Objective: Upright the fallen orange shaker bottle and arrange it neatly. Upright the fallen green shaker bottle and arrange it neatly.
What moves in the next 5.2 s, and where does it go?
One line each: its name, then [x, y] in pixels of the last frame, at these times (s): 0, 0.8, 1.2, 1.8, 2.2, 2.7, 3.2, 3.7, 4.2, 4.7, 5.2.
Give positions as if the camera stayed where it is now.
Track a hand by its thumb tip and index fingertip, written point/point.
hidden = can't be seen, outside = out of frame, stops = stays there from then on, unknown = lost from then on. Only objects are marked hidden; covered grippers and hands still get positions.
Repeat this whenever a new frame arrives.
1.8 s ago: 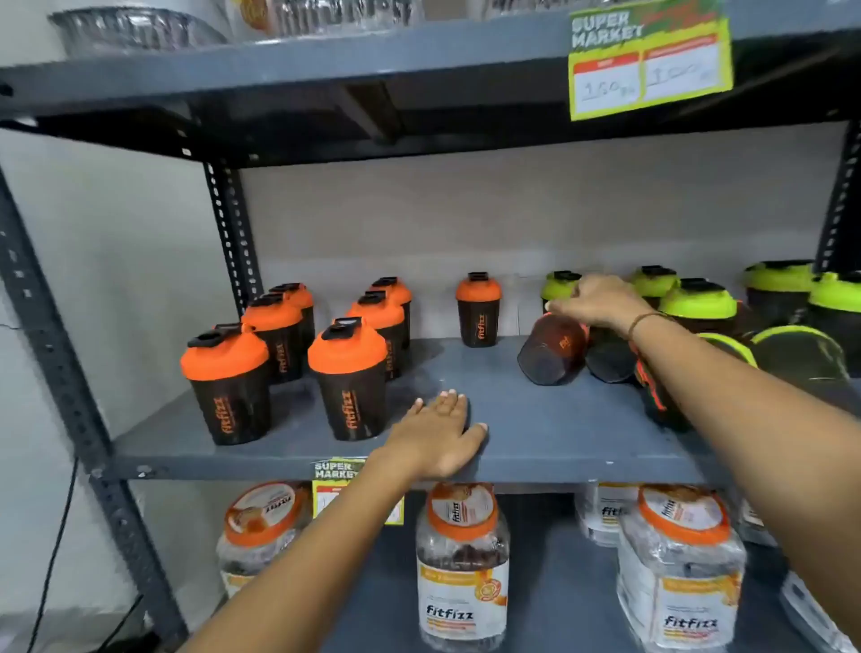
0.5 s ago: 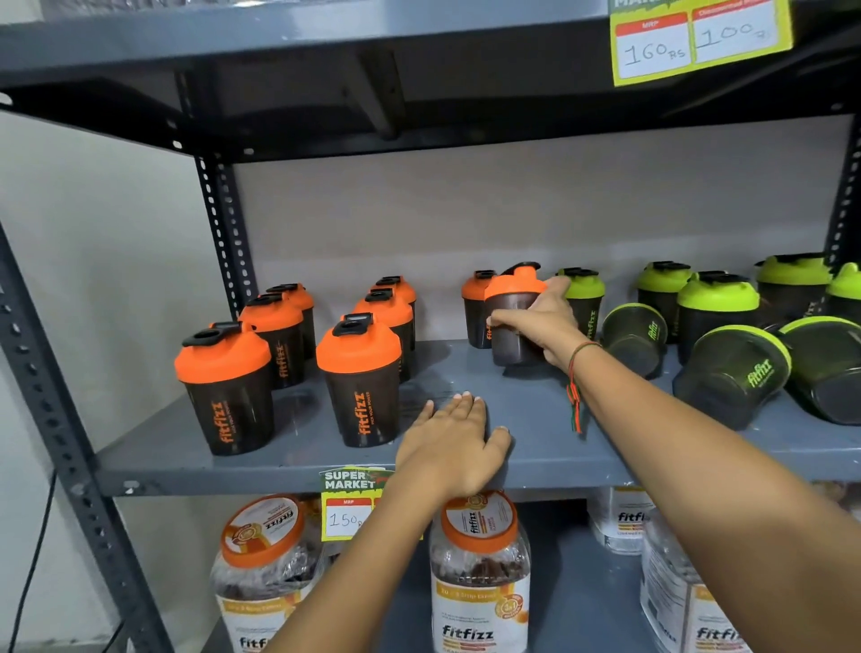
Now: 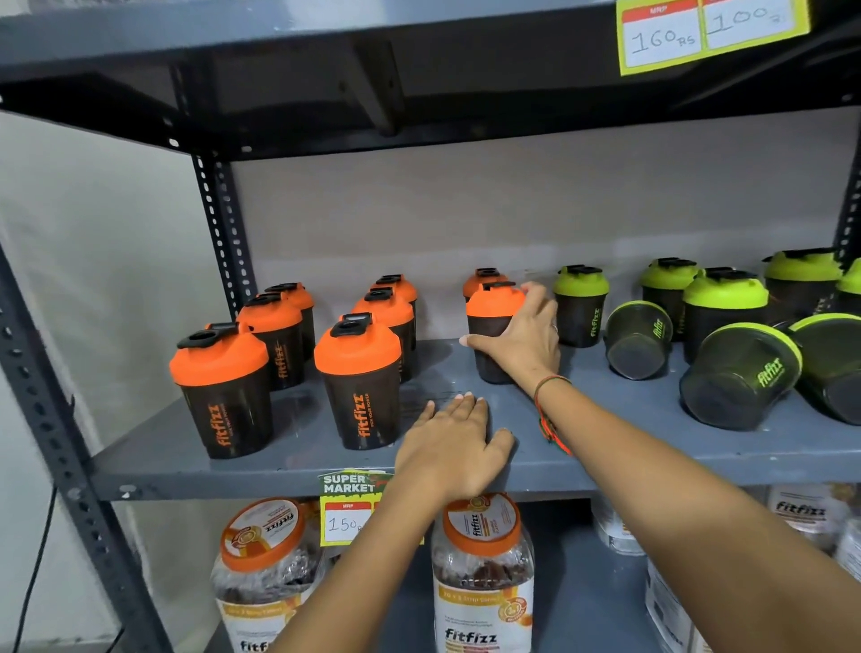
small green-lidded shaker bottle: [638, 338] [638, 338] [629, 349] [619, 339] [599, 297] [593, 326] [604, 310] stops
green-lidded shaker bottle: [740, 376] [740, 376] [740, 376] [740, 376] [740, 376] [740, 376] [740, 376] [740, 376] [733, 377] [714, 290] [648, 368]
right hand: [461, 340]/[522, 294] [593, 280]/[635, 278] [593, 317]/[627, 309] [581, 334]/[630, 302] [571, 288]/[636, 268] [561, 333]/[624, 299] [583, 282]/[639, 246] [732, 309]/[819, 312] [676, 345]/[776, 327] [650, 327]/[710, 321] [599, 391]/[686, 376]

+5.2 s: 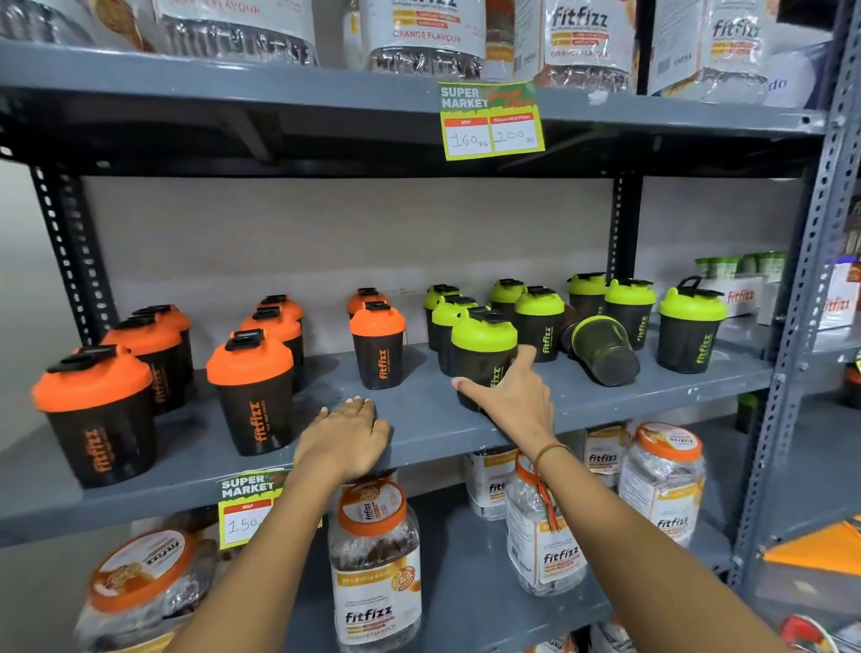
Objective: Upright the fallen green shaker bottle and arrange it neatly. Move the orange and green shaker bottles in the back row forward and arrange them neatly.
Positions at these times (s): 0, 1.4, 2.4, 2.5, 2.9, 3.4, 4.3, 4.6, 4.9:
orange-lidded shaker bottle: hidden [604, 309] [604, 309] [604, 309] [604, 309] [577, 308] [585, 276] [599, 229] [526, 241]
right hand: [454, 379]/[511, 363] [591, 329]/[623, 334] [565, 366]/[597, 347] [565, 366]/[600, 349] [612, 342]/[617, 319] [574, 304]/[582, 314] [580, 264]/[579, 276] [601, 230]/[593, 235] [512, 271]/[515, 246]

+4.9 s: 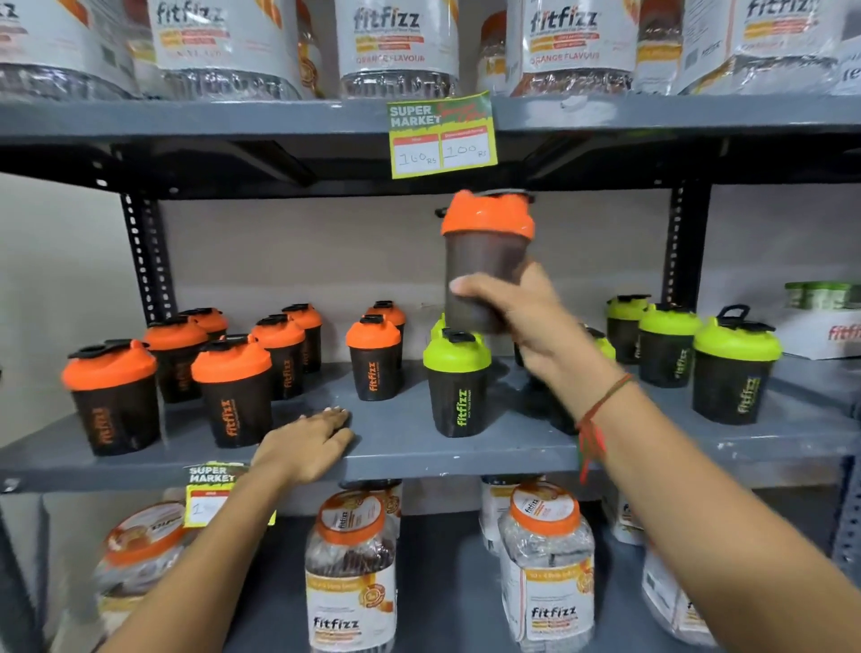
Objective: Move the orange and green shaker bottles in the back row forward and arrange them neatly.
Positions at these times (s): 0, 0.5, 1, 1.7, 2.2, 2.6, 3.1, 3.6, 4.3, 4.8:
small orange-lidded shaker bottle: [374, 357] [374, 357] [374, 357] [374, 357] [374, 357] [374, 357] [374, 357] [374, 357] [379, 333] [380, 334]
small green-lidded shaker bottle: [441, 327] [441, 327] [441, 327] [441, 327] [441, 327] [441, 327] [441, 327] [441, 327] [461, 342] [460, 343]
green-lidded shaker bottle: [457, 384] [457, 384] [457, 384] [457, 380] [476, 382] stops
orange-lidded shaker bottle: [486, 260] [362, 371] [358, 385] [358, 388] [367, 387] stops
left hand: [349, 428]/[348, 411] [334, 439]/[323, 426] [336, 446]/[322, 414] [368, 425]/[333, 397] [380, 424]/[352, 402] [384, 425]/[354, 401] [317, 345]/[318, 353] [363, 331]/[340, 332] [375, 364]/[379, 354] [375, 361]/[368, 354]
right hand: [452, 290]/[479, 264] [320, 398]/[392, 353] [313, 413]/[394, 363] [427, 409]/[502, 365] [445, 418]/[497, 398] [446, 419]/[496, 402] [473, 345]/[529, 333] [450, 312]/[469, 292] [446, 345]/[469, 312] [439, 337]/[470, 301]

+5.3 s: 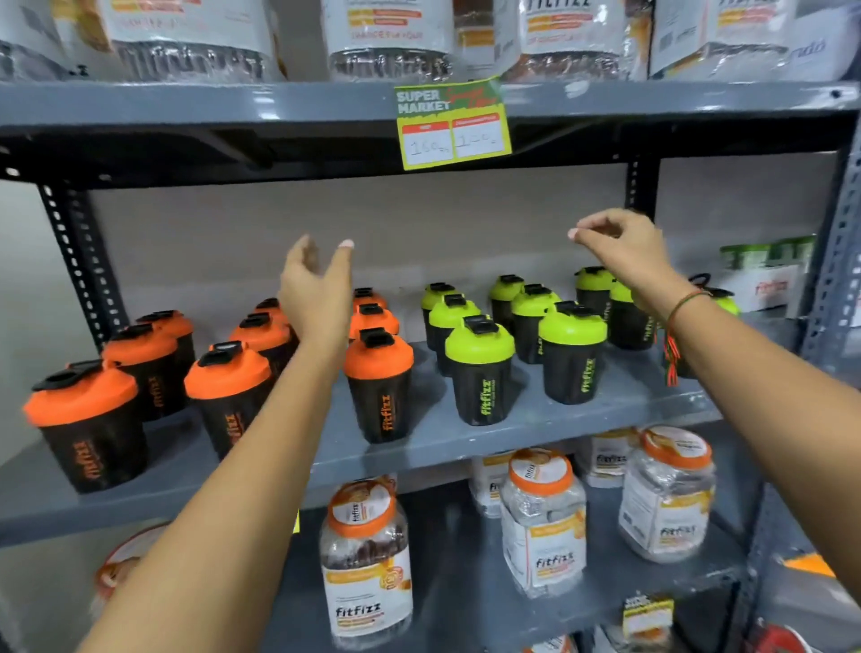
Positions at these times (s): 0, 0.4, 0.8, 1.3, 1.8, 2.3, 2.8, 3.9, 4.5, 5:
green-lidded shaker bottle: [573, 353] [573, 353] [576, 347] [583, 348] [585, 349] [599, 349] [566, 360] stops
small green-lidded shaker bottle: [533, 319] [533, 319] [531, 302] [541, 301] [547, 299] [540, 316] stops
orange-lidded shaker bottle: [230, 396] [230, 396] [230, 396] [230, 396] [230, 396] [230, 396] [230, 396] [233, 399] [247, 401] [245, 403]
left hand: [345, 240]/[310, 240] [625, 389]/[559, 345] [619, 378]/[553, 363] [617, 378]/[559, 359] [619, 378]/[557, 356] [638, 390]/[548, 361] [298, 423]/[270, 398] [122, 459]/[80, 456] [121, 459]/[78, 450] [119, 460]/[75, 450]
right hand: [570, 232]/[575, 232] [577, 282]/[584, 272] [549, 326]/[548, 313] [542, 314]/[539, 320] [557, 317]/[535, 321] [562, 320]/[563, 307] [572, 216]/[584, 200] [196, 448]/[259, 412] [207, 451]/[269, 412] [200, 455]/[267, 417]

